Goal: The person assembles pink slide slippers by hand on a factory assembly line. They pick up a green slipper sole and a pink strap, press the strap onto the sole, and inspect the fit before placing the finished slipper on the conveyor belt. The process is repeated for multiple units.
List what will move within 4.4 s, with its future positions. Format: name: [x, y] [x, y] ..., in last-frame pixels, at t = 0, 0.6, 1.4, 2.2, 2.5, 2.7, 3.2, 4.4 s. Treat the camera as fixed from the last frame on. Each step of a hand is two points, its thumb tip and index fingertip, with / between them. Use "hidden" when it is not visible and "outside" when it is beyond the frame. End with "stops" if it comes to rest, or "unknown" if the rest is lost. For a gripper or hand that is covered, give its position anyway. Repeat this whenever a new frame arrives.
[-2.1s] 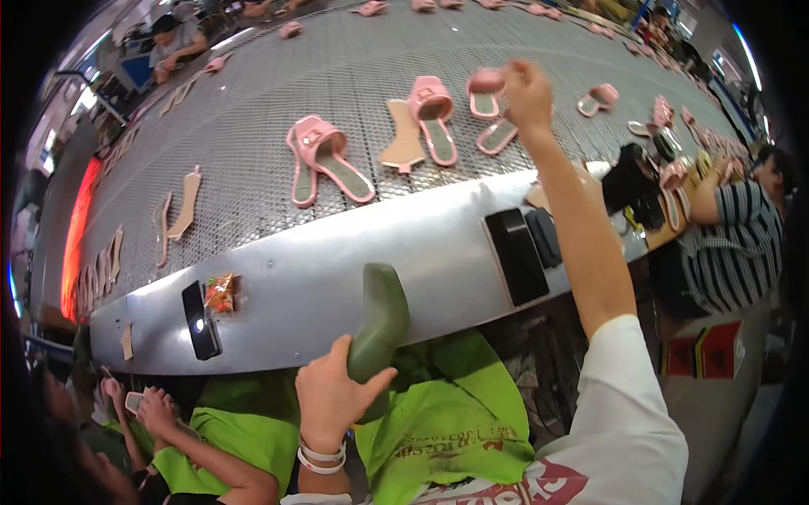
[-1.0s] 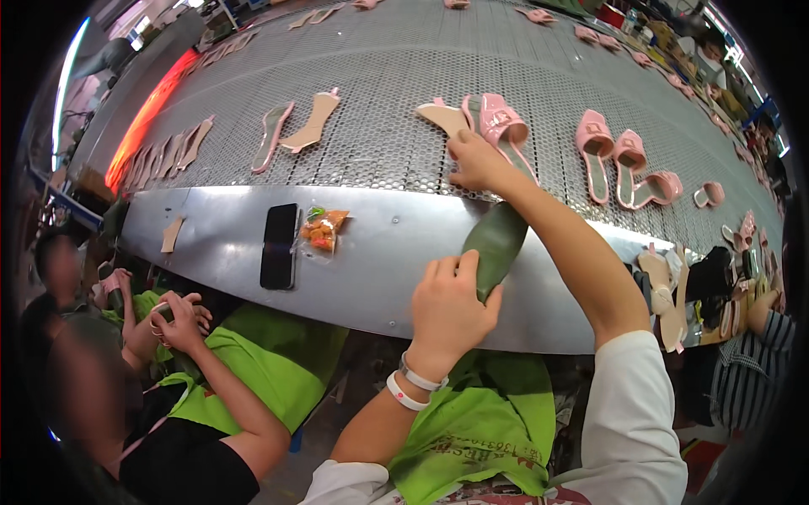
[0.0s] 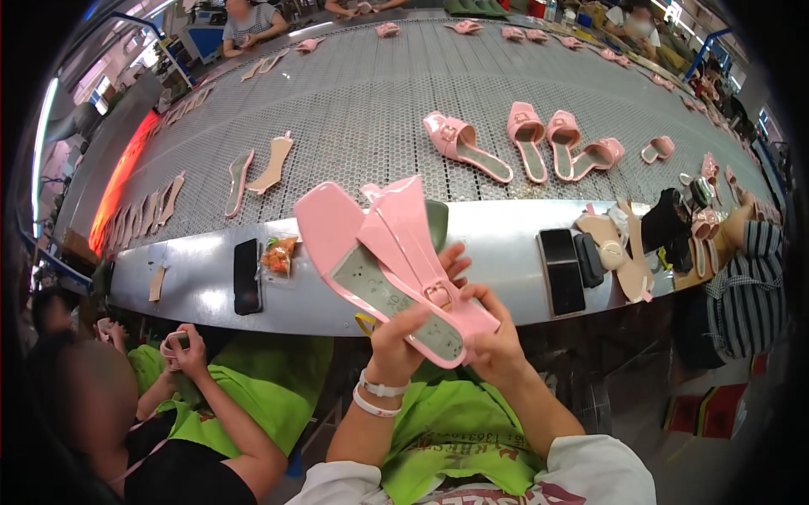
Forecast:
green shoe last: [434, 227] [434, 227] [481, 310] [436, 386] [431, 392] [431, 392] [431, 392] [414, 455]
pink-edged slipper sole: [377, 278] [523, 343] [481, 316] [437, 341] [429, 334] [429, 334] [429, 334] [412, 405]
pink buckle strap: [417, 259] [476, 292] [439, 381] [382, 364] [417, 380] [428, 396] [434, 399] [426, 441]
left hand: [423, 310]/[440, 245] [476, 353]/[456, 284] [456, 405]/[438, 367] [416, 387]/[404, 382] [403, 396]/[402, 375] [397, 407]/[392, 386] [392, 380]/[390, 378] [372, 393]/[382, 403]
right hand: [469, 342]/[463, 295] [479, 356]/[475, 330] [481, 330]/[461, 314] [444, 393]/[429, 381] [428, 414]/[442, 384] [464, 399]/[472, 383] [477, 373]/[472, 372] [433, 406]/[433, 407]

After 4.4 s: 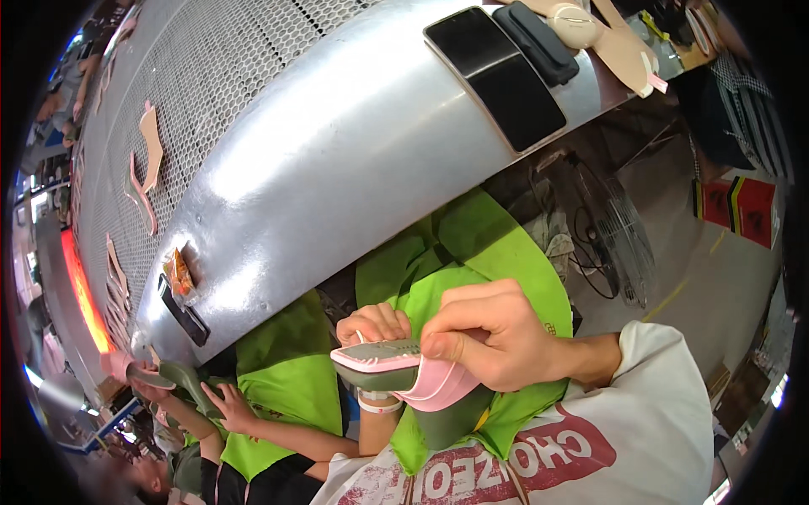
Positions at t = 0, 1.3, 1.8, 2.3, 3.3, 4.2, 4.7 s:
green shoe last: [436, 401] [455, 404] [457, 393] [477, 375] [411, 388] [436, 403] [434, 347]
pink-edged slipper sole: [398, 355] [426, 350] [419, 338] [450, 306] [368, 352] [404, 374] [421, 342]
pink buckle strap: [442, 379] [438, 376] [442, 360] [467, 330] [415, 356] [420, 398] [429, 330]
left hand: [359, 337]/[379, 336] [437, 340]/[435, 353] [453, 366]/[433, 334] [446, 353]/[453, 351] [441, 395]/[426, 308] [417, 381]/[429, 309] [360, 325]/[401, 284]
right hand: [425, 349]/[428, 343] [451, 359]/[468, 310] [469, 336]/[434, 276] [506, 308]/[467, 284] [386, 365]/[364, 323] [445, 402]/[410, 347] [460, 356]/[447, 296]

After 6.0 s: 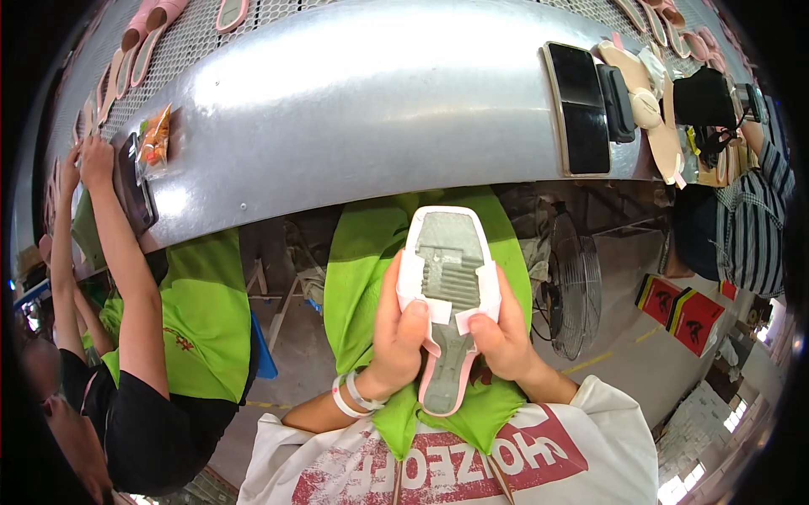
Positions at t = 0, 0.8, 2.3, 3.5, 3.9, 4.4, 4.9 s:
green shoe last: [447, 316] [452, 313] [482, 266] [277, 53] [263, 45] [246, 47] [183, 2]
pink-edged slipper sole: [447, 307] [449, 304] [514, 247] outside stops
pink buckle strap: [447, 300] [450, 297] [494, 257] outside stops
pink-edged slipper sole: [233, 10] [233, 10] [233, 10] [233, 10] outside outside [423, 234]
pink buckle strap: outside outside outside outside outside outside [127, 190]
left hand: [421, 303]/[414, 247] [440, 323]/[411, 246] [483, 316]/[461, 257] [295, 114]/[255, 82] [294, 106]/[253, 71] [281, 137]/[243, 95] [238, 246]/[241, 124]
right hand: [466, 323]/[460, 254] [469, 336]/[464, 248] [481, 303]/[499, 198] outside outside outside [436, 232]/[365, 127]

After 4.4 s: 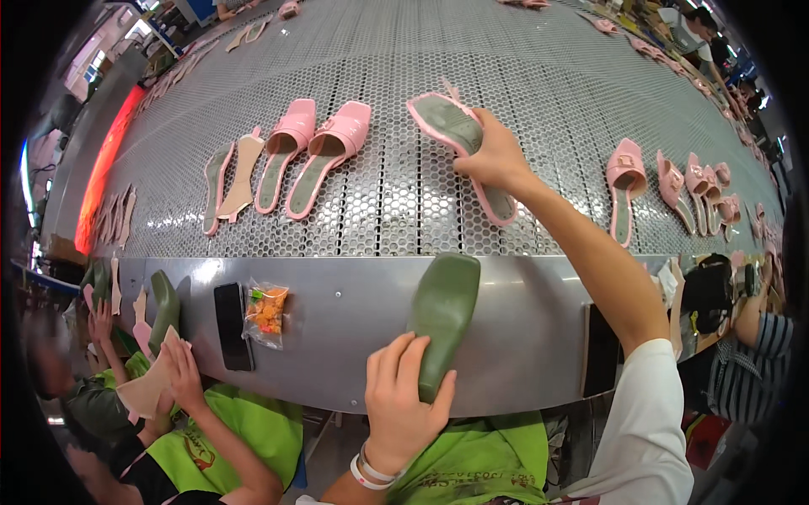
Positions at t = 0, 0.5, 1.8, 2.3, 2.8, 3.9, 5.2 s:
green shoe last: [441, 318] [460, 334] [445, 462] [442, 466] [426, 471] [426, 471] [439, 504]
pink-edged slipper sole: [463, 154] [537, 442] [446, 406] [447, 412] [431, 415] [431, 415] [452, 464]
pink buckle strap: [458, 107] [433, 425] [373, 428] [384, 412] [433, 486] [433, 455] [439, 491]
left hand: [444, 375]/[424, 342] [463, 461]/[473, 408] [422, 446]/[408, 434] [412, 448]/[398, 432] [389, 475]/[384, 469] [393, 428]/[402, 431] [419, 463]/[417, 464]
right hand: [457, 163]/[470, 120] [544, 452]/[509, 392] [458, 466]/[422, 452] [455, 466]/[492, 422] [487, 473]/[489, 472] [466, 429]/[456, 431] [474, 484]/[470, 459]

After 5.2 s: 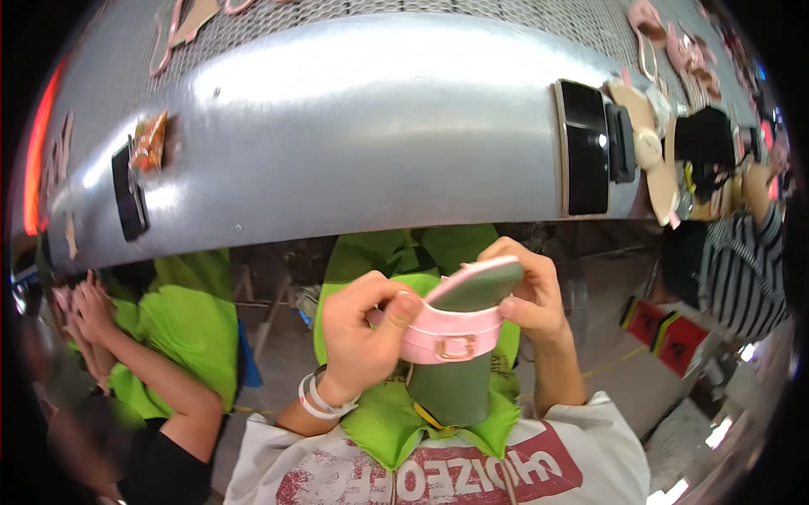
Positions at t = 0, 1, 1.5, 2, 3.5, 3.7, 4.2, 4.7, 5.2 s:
green shoe last: [455, 360] [455, 391] [452, 382] [462, 371] [399, 381] [402, 381] [391, 406] [436, 332] [449, 343]
pink-edged slipper sole: [470, 278] [462, 335] [471, 307] [491, 292] [366, 325] [366, 322] [383, 368] [437, 327] [453, 340]
pink buckle strap: [450, 337] [435, 372] [448, 345] [471, 327] [382, 345] [377, 344] [368, 398] [435, 318] [449, 335]
left hand: [416, 294]/[412, 300] [446, 339]/[426, 341] [448, 361]/[452, 311] [434, 345]/[438, 343] [380, 398]/[407, 320] [381, 398]/[400, 316] [397, 379]/[403, 329] [364, 288]/[412, 262] [413, 320]/[422, 277]
right hand: [501, 316]/[485, 282] [473, 348]/[480, 308] [507, 322]/[450, 253] [533, 300]/[496, 282] [463, 333]/[448, 313] [434, 354]/[434, 353] [422, 409]/[381, 352] [457, 363]/[458, 304] [483, 320]/[456, 276]

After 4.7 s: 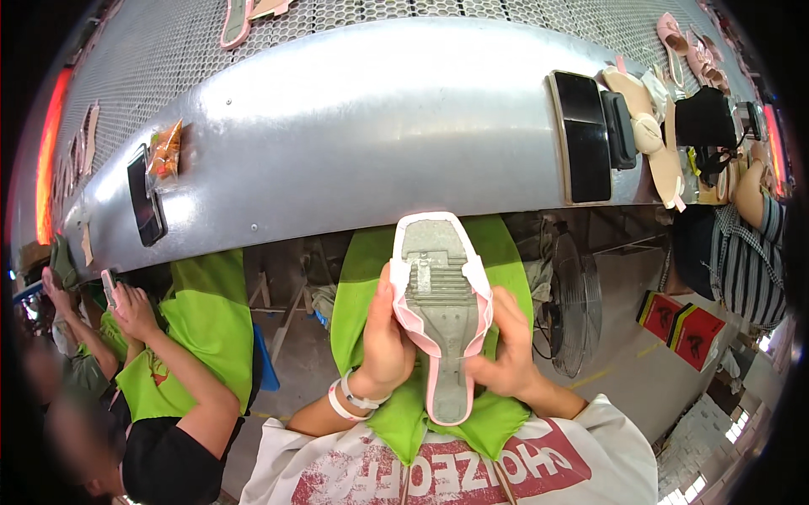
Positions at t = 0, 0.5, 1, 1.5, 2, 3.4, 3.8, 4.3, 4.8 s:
green shoe last: [442, 322] [455, 331] [454, 332] [457, 329] [455, 331] [452, 326] [454, 327] [472, 293] [417, 325]
pink-edged slipper sole: [442, 316] [455, 326] [453, 327] [457, 324] [455, 325] [452, 320] [454, 322] [511, 270] [661, 62]
pink buckle strap: [442, 309] [455, 325] [453, 325] [457, 318] [456, 319] [453, 314] [454, 318] [496, 275] hidden
left hand: [372, 281]/[419, 256] [418, 309]/[428, 269] [426, 314]/[431, 271] [428, 322]/[430, 269] [432, 338]/[422, 270] [448, 363]/[420, 261] [452, 376]/[430, 269] [487, 340]/[472, 279] [423, 371]/[391, 319]
right hand: [464, 353]/[465, 295] [488, 308]/[461, 267] [476, 322]/[463, 275] [483, 331]/[465, 272] [484, 346]/[466, 274] [467, 367]/[473, 267] [491, 316]/[479, 272] [496, 315]/[509, 225] unknown

